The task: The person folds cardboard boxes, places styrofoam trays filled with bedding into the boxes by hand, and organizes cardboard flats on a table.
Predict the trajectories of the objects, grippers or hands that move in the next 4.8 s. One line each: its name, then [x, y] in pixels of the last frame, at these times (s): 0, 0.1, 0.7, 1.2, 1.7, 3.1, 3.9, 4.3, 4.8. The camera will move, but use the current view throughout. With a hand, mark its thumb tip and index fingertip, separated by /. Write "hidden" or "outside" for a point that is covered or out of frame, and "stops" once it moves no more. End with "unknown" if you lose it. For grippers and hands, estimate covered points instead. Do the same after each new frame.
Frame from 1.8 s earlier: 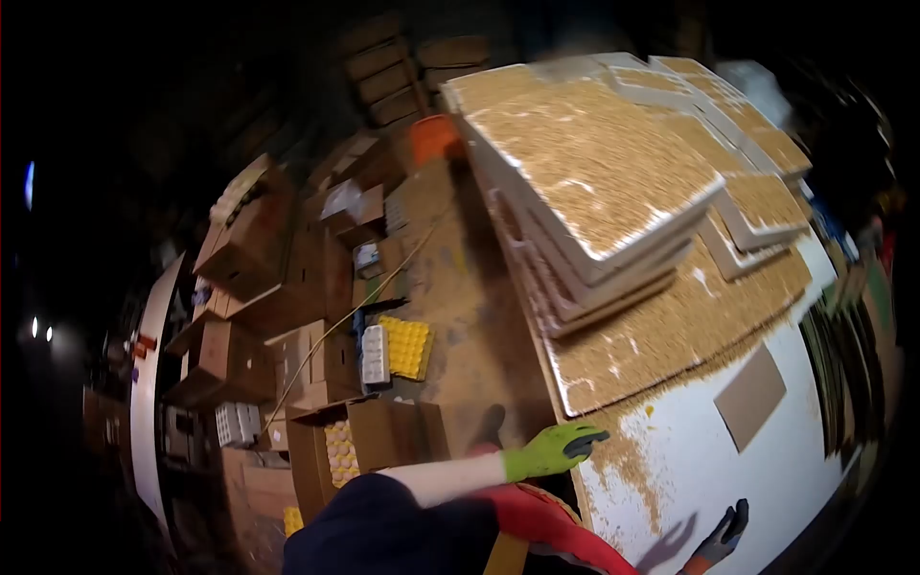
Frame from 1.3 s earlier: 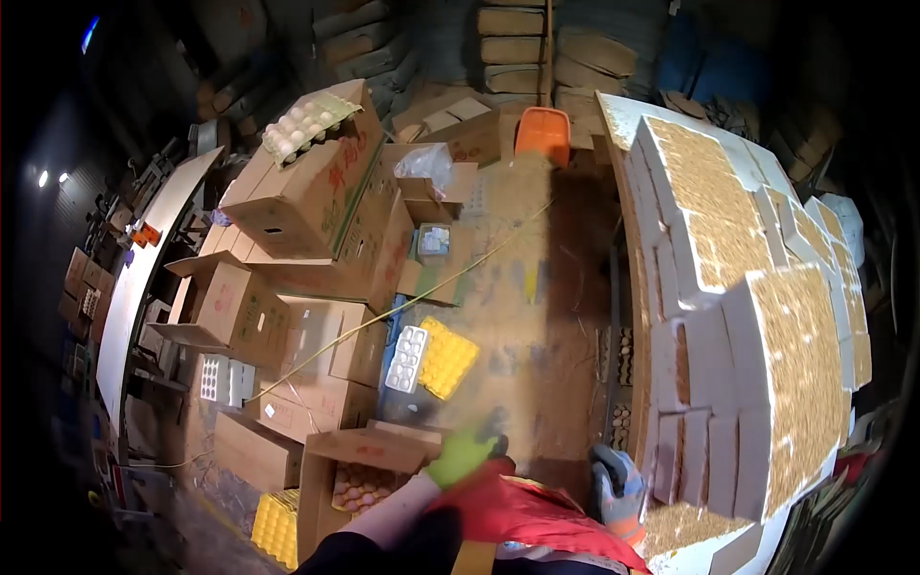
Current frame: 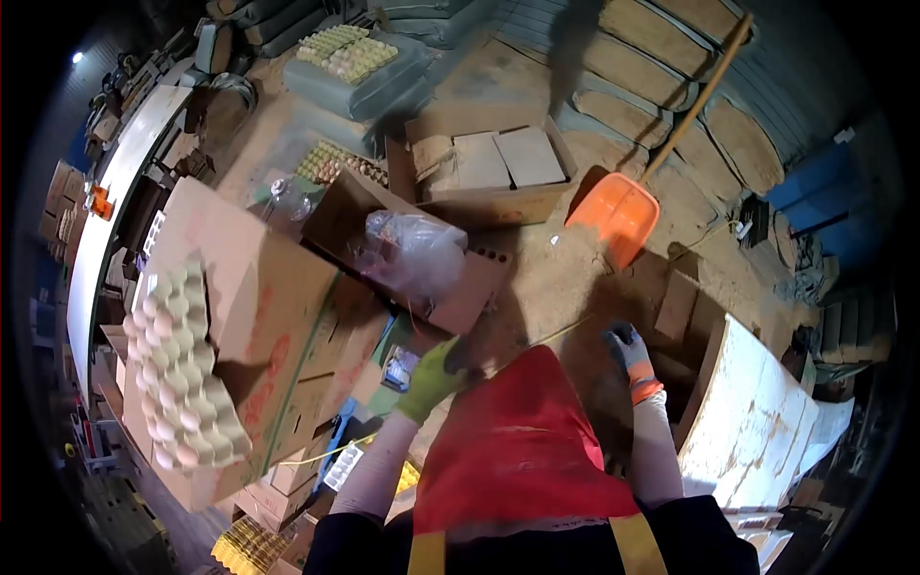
stack of plain cardboard sheets: [529, 157] [529, 157] [529, 157] [526, 157] [516, 156] outside outside hidden hidden
left hand: [463, 367]/[457, 338] [462, 306]/[461, 279] [530, 165]/[527, 158] [533, 164]/[512, 156] [512, 159]/[496, 161] outside unknown
right hand: [606, 334]/[610, 327] [605, 276]/[609, 268] [559, 156]/[558, 160] [547, 154]/[546, 149] [544, 154]/[548, 152] [417, 541]/[411, 541] outside outside unknown

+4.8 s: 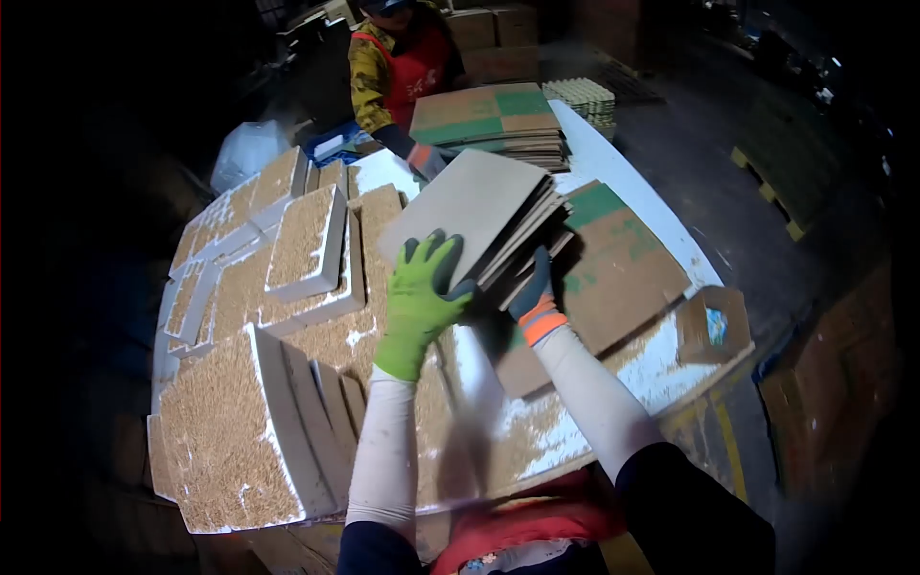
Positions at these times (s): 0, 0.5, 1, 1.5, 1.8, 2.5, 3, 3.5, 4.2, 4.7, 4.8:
small open cardboard box of colorful cards: [712, 325] [712, 325] [712, 325] [732, 297] [739, 291] stops
stack of plain cardboard sheets: [474, 223] [447, 214] [457, 224] [453, 222] [446, 219] [450, 234] [459, 233] stops
stack of flattened green and brown boxes: [597, 295] [597, 295] [597, 295] [597, 295] [580, 316] [586, 370] [765, 324] stops
green and brown printed cardboard box: [597, 283] [597, 283] [597, 283] [597, 283] [579, 311] [592, 371] [577, 380] [577, 380] [594, 368] [504, 328] [524, 331]
left hand: [466, 288]/[454, 240] [453, 201]/[431, 187] [468, 200]/[450, 196] [468, 226]/[443, 189] [460, 250]/[446, 195] [484, 256]/[469, 221] [472, 251]/[460, 219] [470, 308]/[453, 282] [529, 426]/[493, 411] [618, 436]/[585, 420] [656, 431]/[617, 419]
right hand: [538, 247]/[508, 235] [490, 184]/[470, 197] [669, 308]/[682, 281] [741, 325]/[748, 306] [645, 265]/[642, 244] [573, 264]/[567, 261] [564, 245]/[561, 245] [607, 241]/[599, 227] [721, 314]/[730, 288] [666, 310]/[658, 285] [648, 320]/[644, 296]

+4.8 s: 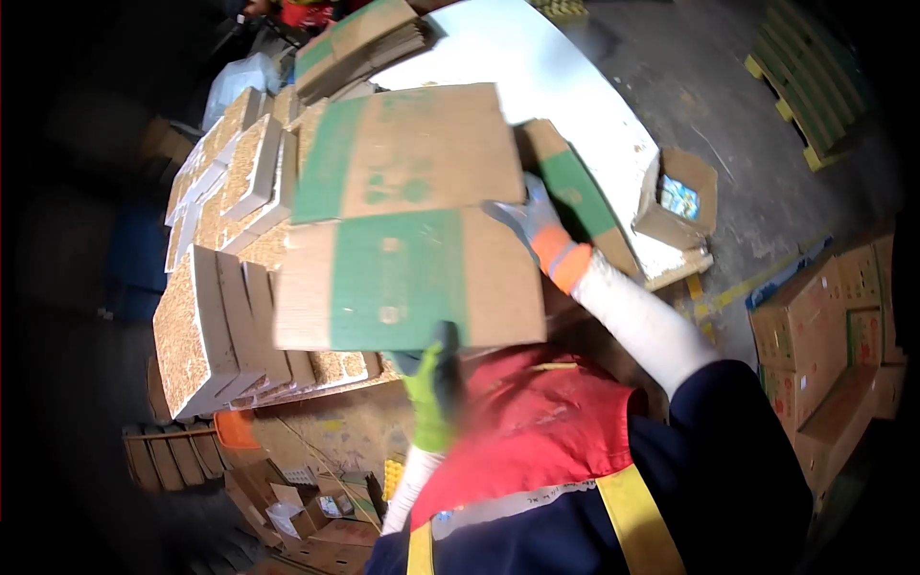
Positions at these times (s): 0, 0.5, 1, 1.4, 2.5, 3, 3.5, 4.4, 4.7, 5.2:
small open cardboard box of colorful cards: [677, 197] [677, 197] [661, 190] [662, 178] [662, 178] [662, 178] [662, 178] [681, 208] [676, 207] [672, 205]
stack of flattened green and brown boxes: [575, 194] [575, 194] [430, 237] [478, 234] [436, 293] [487, 379] [510, 382] [512, 305] [492, 270] [468, 240]
green and brown printed cardboard box: [410, 218] [470, 249] [487, 262] [491, 258] [471, 298] [504, 399] [512, 391] [500, 284] [481, 254] [452, 223]
left hand: [435, 331]/[407, 309] [362, 378]/[359, 366] [374, 305]/[367, 290] [364, 291]/[381, 291] [320, 363]/[342, 348] [470, 535]/[467, 509] [530, 500]/[526, 475] [603, 333]/[601, 309] [589, 251]/[588, 234] [576, 148]/[597, 149]
right hand: [488, 204]/[506, 178] [481, 168]/[469, 150] [628, 194]/[638, 160] [583, 163]/[584, 152] [522, 210]/[518, 197] [454, 283]/[457, 291] [440, 249]/[418, 239] [699, 270]/[702, 233] [700, 249]/[700, 226] [698, 245]/[699, 221]

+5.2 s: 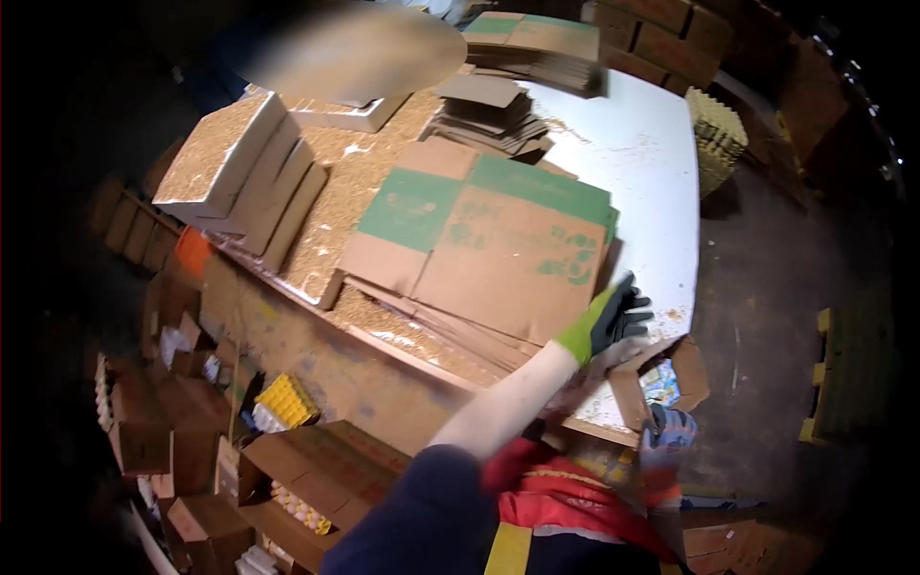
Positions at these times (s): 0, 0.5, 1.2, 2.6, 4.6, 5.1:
stack of flattened green and brown boxes: [479, 273] [473, 243] [476, 254] [481, 277] [463, 320] [463, 320]
green and brown printed cardboard box: [482, 247] [479, 233] [479, 250] [485, 273] hidden [443, 132]
left hand: [618, 277]/[635, 291] [378, 225]/[370, 217] [375, 252]/[374, 257] [376, 265]/[376, 238] unknown
right hand: [649, 431]/[665, 414] [560, 327]/[581, 325] [581, 346]/[588, 341] [566, 329]/[595, 322] unknown

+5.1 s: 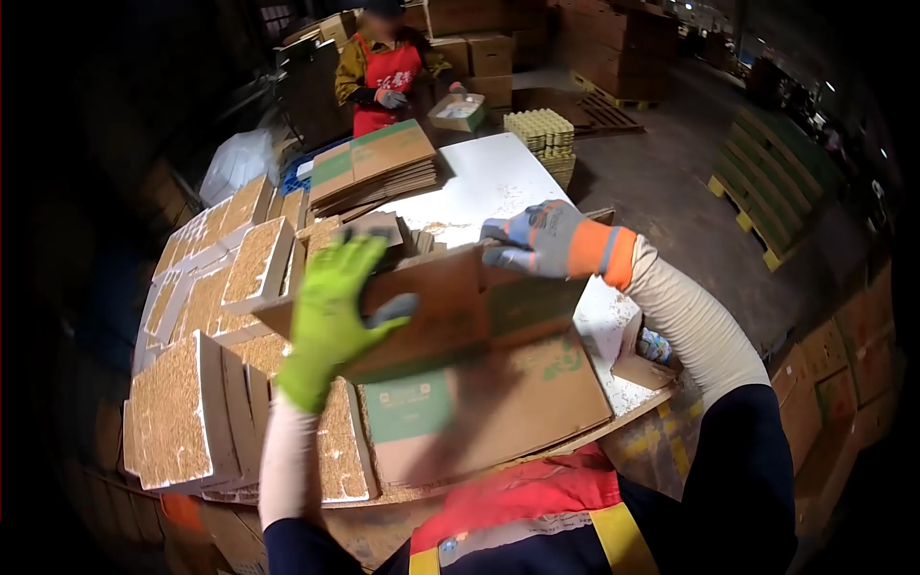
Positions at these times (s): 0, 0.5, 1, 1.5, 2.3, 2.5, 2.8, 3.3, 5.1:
green and brown printed cardboard box: [446, 305] [440, 314] [425, 358] [433, 330] [427, 334] [439, 348] [444, 341] [441, 293] [460, 383]
left hand: [394, 300]/[373, 233] [429, 352]/[423, 299] [503, 439]/[520, 377] [392, 377]/[389, 339] [398, 349]/[383, 296] [389, 343]/[306, 290] [377, 357]/[352, 345] [397, 407]/[315, 371] [354, 425]/[346, 421]
right hand: [493, 261]/[487, 231] [461, 246]/[461, 222] [367, 294]/[360, 262] [456, 234]/[436, 175] [382, 158]/[377, 151] [439, 249]/[428, 203] [466, 260]/[510, 229] [555, 255]/[524, 281] [499, 361]/[481, 285]

